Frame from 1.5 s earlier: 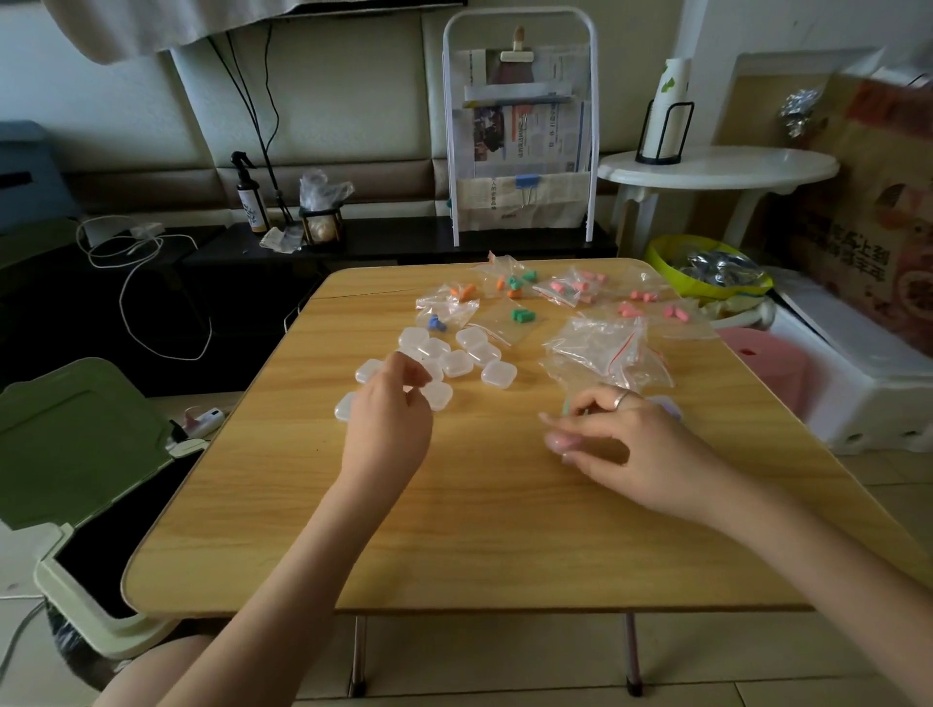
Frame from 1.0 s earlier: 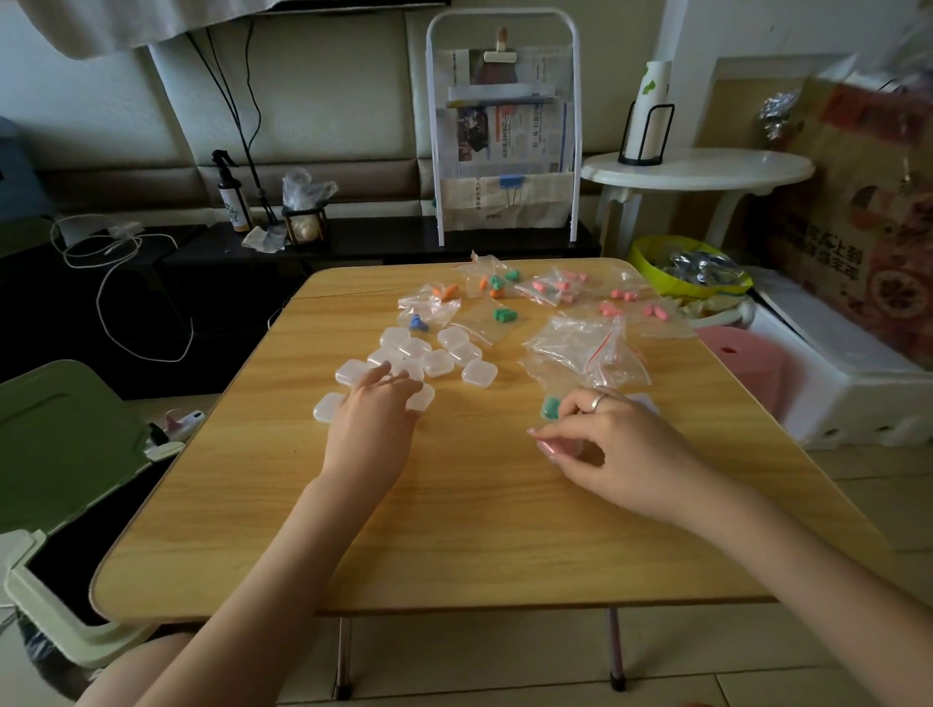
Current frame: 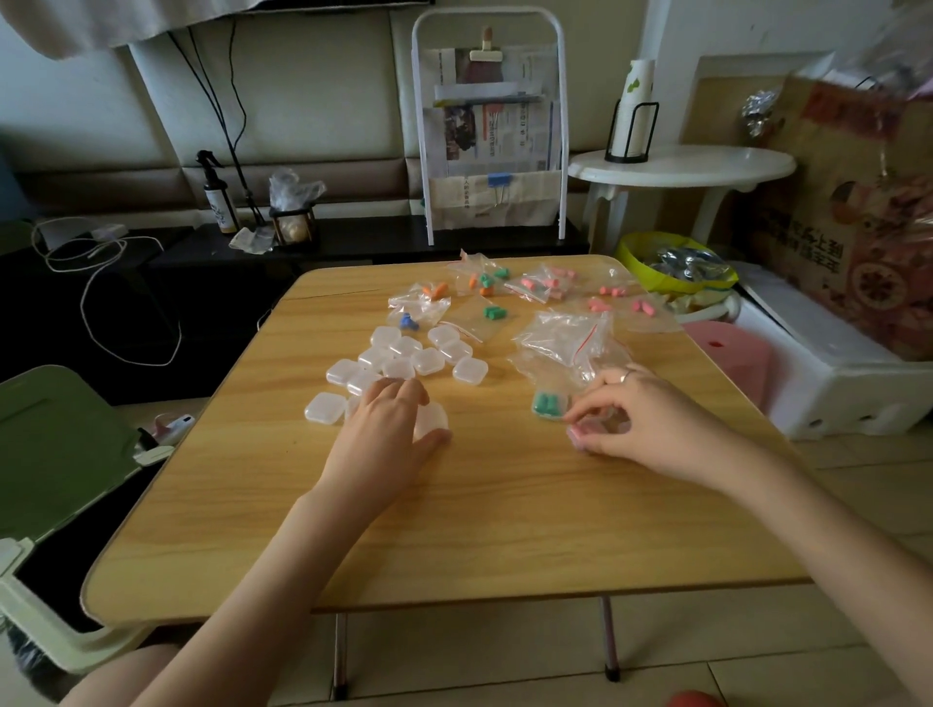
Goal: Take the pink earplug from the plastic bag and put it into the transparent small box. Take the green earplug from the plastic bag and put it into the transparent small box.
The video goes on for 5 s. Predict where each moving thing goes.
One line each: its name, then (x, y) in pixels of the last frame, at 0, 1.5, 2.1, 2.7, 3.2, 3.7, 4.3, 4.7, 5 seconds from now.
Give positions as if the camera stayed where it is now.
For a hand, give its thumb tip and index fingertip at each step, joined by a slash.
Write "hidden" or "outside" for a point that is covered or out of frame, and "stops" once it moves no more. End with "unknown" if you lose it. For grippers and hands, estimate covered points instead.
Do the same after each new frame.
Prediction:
small clear hinged box: (429, 421) (445, 447) stops
clear zip bag for green earplugs: (484, 316) (479, 383) (490, 404) (494, 410) (510, 411) (507, 411) (505, 391) (504, 377) (509, 367)
pair of green earplugs: (494, 312) (478, 399) (484, 424) hidden hidden (508, 428) (495, 403) (487, 388) (481, 376)
left hand: (452, 421)/(429, 391) (458, 346)/(456, 354) (496, 356)/(494, 380) (491, 362)/(486, 391) (505, 359)/(513, 406) (488, 370)/(477, 413) (509, 361)/(489, 412) (467, 335)/(481, 386) (462, 356)/(480, 366)
right hand: (567, 442)/(558, 421) (508, 372)/(494, 354) (494, 379)/(488, 378) (496, 381)/(490, 390) (503, 368)/(523, 402) (511, 371)/(526, 384) (513, 398)/(478, 392) (515, 364)/(468, 363) (516, 362)/(489, 338)

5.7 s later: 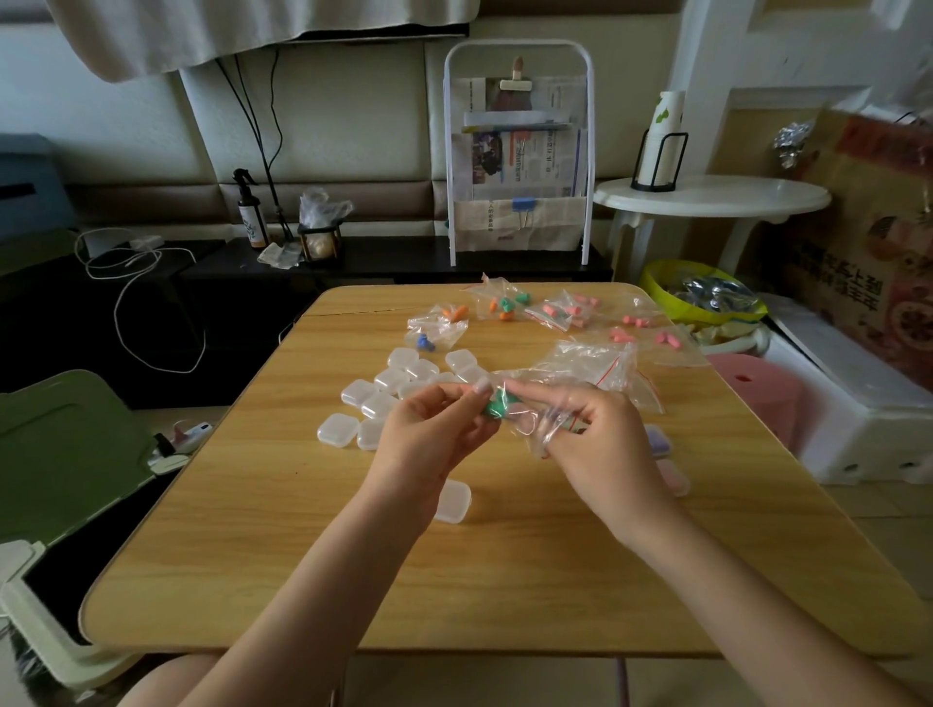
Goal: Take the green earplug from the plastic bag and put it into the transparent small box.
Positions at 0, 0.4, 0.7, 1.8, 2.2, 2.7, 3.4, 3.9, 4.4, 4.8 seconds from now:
clear zip bag for green earplugs: (526, 411) (526, 408) (528, 412) (527, 418) (531, 426) (517, 427) (487, 392) (480, 396) stops
pair of green earplugs: (500, 405) (516, 401) (517, 400) (522, 409) (520, 415) (510, 424) (528, 404) (553, 442) (569, 419) (560, 426)
left hand: (488, 388)/(489, 401) (495, 407)/(483, 393) (502, 401)/(489, 392) (507, 431)/(489, 417) (508, 406)/(518, 422) (484, 416)/(490, 399) (444, 383)/(445, 384) (438, 374)/(441, 378) (430, 368)/(436, 378) (408, 360)/(430, 380)
right hand: (513, 417)/(501, 374) (509, 417)/(501, 361) (508, 421)/(508, 368) (514, 428)/(509, 384) (519, 421)/(509, 399) (516, 444)/(516, 403) (516, 409)/(517, 407) (568, 415)/(532, 409) (516, 394)/(507, 418) (507, 402)/(505, 430)

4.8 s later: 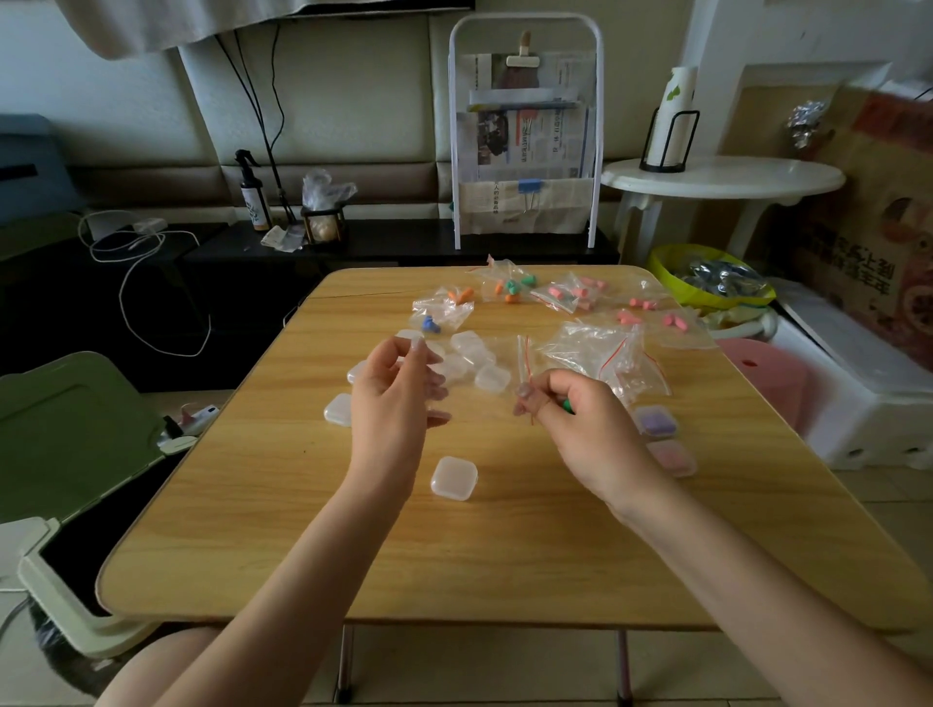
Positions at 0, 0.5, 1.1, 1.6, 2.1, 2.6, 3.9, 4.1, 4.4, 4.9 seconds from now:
clear zip bag for green earplugs: (481, 372) (475, 371) (484, 369) (497, 375) (489, 369) (530, 388) (504, 351) (503, 355) (507, 358) (525, 376)
pair of green earplugs: (567, 405) (566, 410) (566, 427) hidden hidden hidden hidden hidden hidden (588, 412)
left hand: (415, 339)/(437, 359) (412, 328)/(426, 354) (424, 329)/(427, 364) (447, 325)/(444, 361) (534, 402)/(531, 421) (552, 423)/(549, 428) (511, 399)/(507, 388) (510, 409)/(503, 392) (508, 397)/(486, 379) (506, 411)/(485, 374)
right hand: (515, 382)/(512, 409) (508, 392)/(505, 403) (523, 387)/(500, 397) (529, 379)/(535, 381) (531, 372)/(518, 375) (544, 374)/(547, 377) (561, 357)/(546, 375) (544, 371)/(541, 387) (548, 377)/(573, 398) (561, 373)/(539, 377)

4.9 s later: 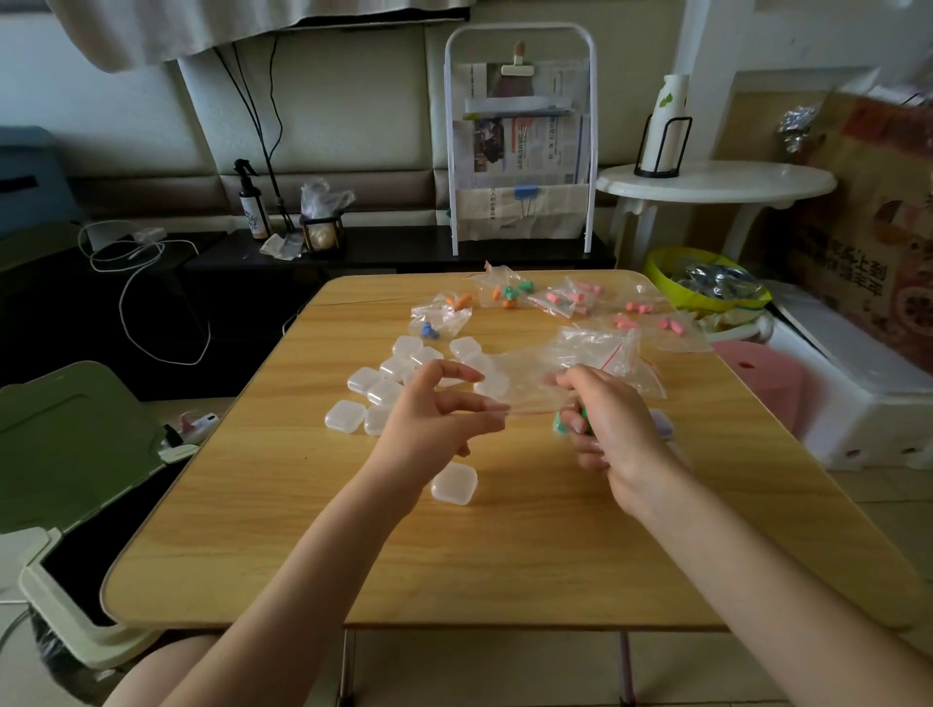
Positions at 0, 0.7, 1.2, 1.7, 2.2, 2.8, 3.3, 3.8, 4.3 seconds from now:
small clear hinged box: (453, 484) (453, 484) (456, 448) (477, 410) (492, 407) (501, 431) (503, 401) (501, 412) (493, 397)
clear zip bag for green earplugs: (522, 380) (612, 343) (595, 354) stops
pair of green earplugs: (585, 415) hidden hidden (552, 424) hidden hidden (572, 405) (570, 397) (561, 401)
left hand: (504, 415)/(484, 379) (490, 522)/(513, 450) (484, 465)/(495, 432) (513, 431)/(504, 372) (506, 440)/(502, 384) (495, 458)/(509, 385) (514, 438)/(497, 398) (491, 418)/(506, 404) (475, 382)/(467, 358)
right hand: (558, 377)/(537, 381) (653, 316)/(645, 326) (647, 356)/(639, 371) (490, 404)/(502, 430) (508, 381)/(501, 417) (484, 407)/(515, 446) (540, 371)/(500, 395) (524, 382)/(518, 390) (510, 389)/(533, 406)

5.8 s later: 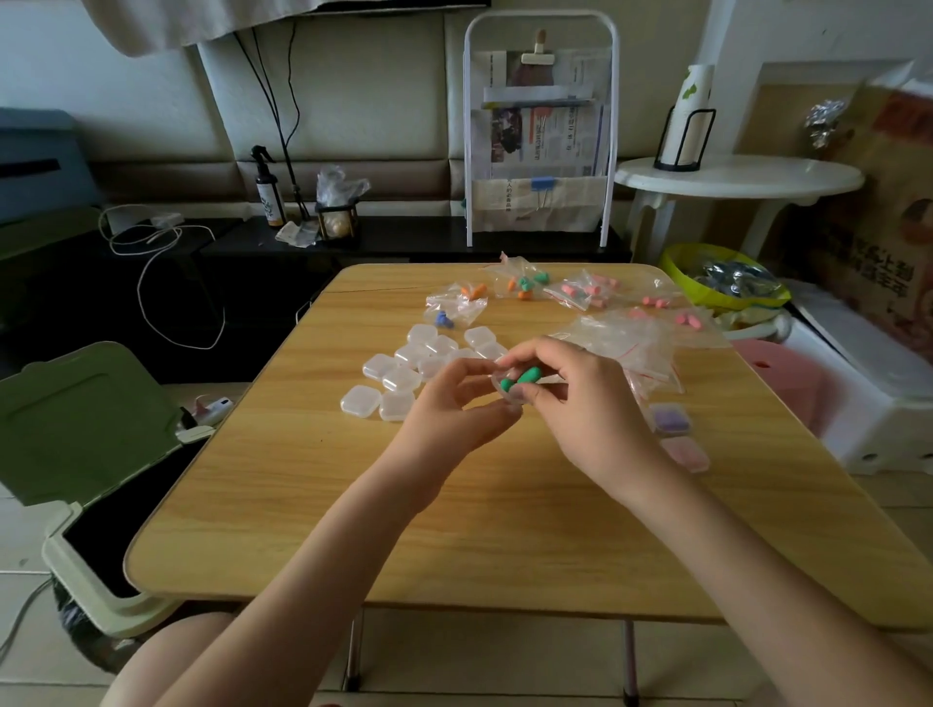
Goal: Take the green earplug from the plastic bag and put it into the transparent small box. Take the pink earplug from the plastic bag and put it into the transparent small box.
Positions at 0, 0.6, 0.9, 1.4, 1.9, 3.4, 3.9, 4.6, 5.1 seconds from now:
small clear hinged box: (509, 389) (503, 395) (504, 400) (512, 416) (510, 412) (504, 398) (505, 402) (577, 452) (592, 444)
pair of green earplugs: (520, 379) (521, 398) (522, 394) (516, 407) (511, 411) (505, 404) (505, 418) (576, 453) (591, 444)
left hand: (519, 409)/(510, 374) (510, 396)/(513, 382) (511, 411)/(515, 383) (515, 418)/(522, 398) (520, 428)/(536, 411) (494, 404)/(513, 395) (506, 398)/(518, 398) (498, 423)/(529, 412) (494, 421)/(526, 414)
right hand: (517, 387)/(496, 364) (524, 403)/(489, 370) (522, 387)/(517, 370) (526, 399)/(486, 361) (524, 405)/(470, 361) (518, 374)/(505, 353) (495, 393)/(483, 369) (558, 465)/(556, 430) (574, 453)/(567, 418)

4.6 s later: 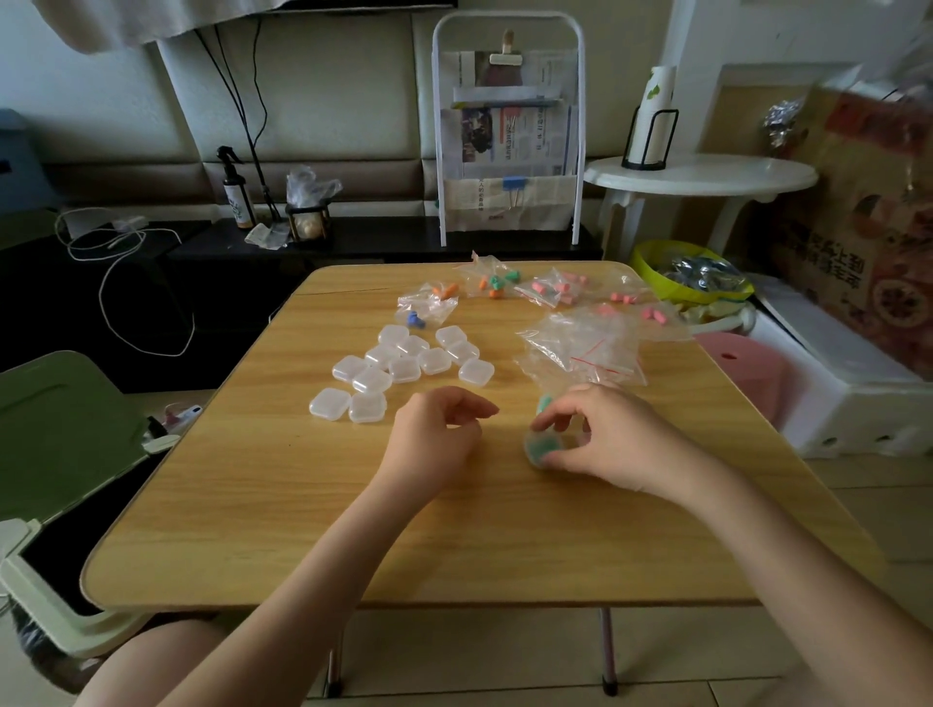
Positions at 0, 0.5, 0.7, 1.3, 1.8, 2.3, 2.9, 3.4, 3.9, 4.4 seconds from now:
small clear hinged box: (367, 407) (367, 407) (367, 407) (375, 398) (381, 391) hidden hidden hidden (368, 387) (368, 387)
clear zip bag with pink earplugs: (553, 289) (553, 289) (553, 289) (531, 286) (532, 303) (434, 363) (441, 372) (434, 375) (444, 372) (460, 380)
left hand: (468, 421)/(497, 409) (464, 419)/(495, 411) (440, 409)/(467, 400) (380, 411)/(396, 377) (375, 401)/(406, 377) (412, 346)/(420, 351) (396, 340)/(422, 366) (380, 337)/(380, 365) (486, 408)/(463, 390) (457, 376)/(469, 378)
right hand: (526, 460)/(525, 426) (542, 447)/(535, 413) (533, 441)/(530, 411) (532, 306)/(520, 282) (536, 300)/(529, 306) (461, 343)/(434, 352) (471, 364)/(474, 359) (481, 369)/(475, 368) (448, 364)/(459, 378) (453, 357)/(479, 383)

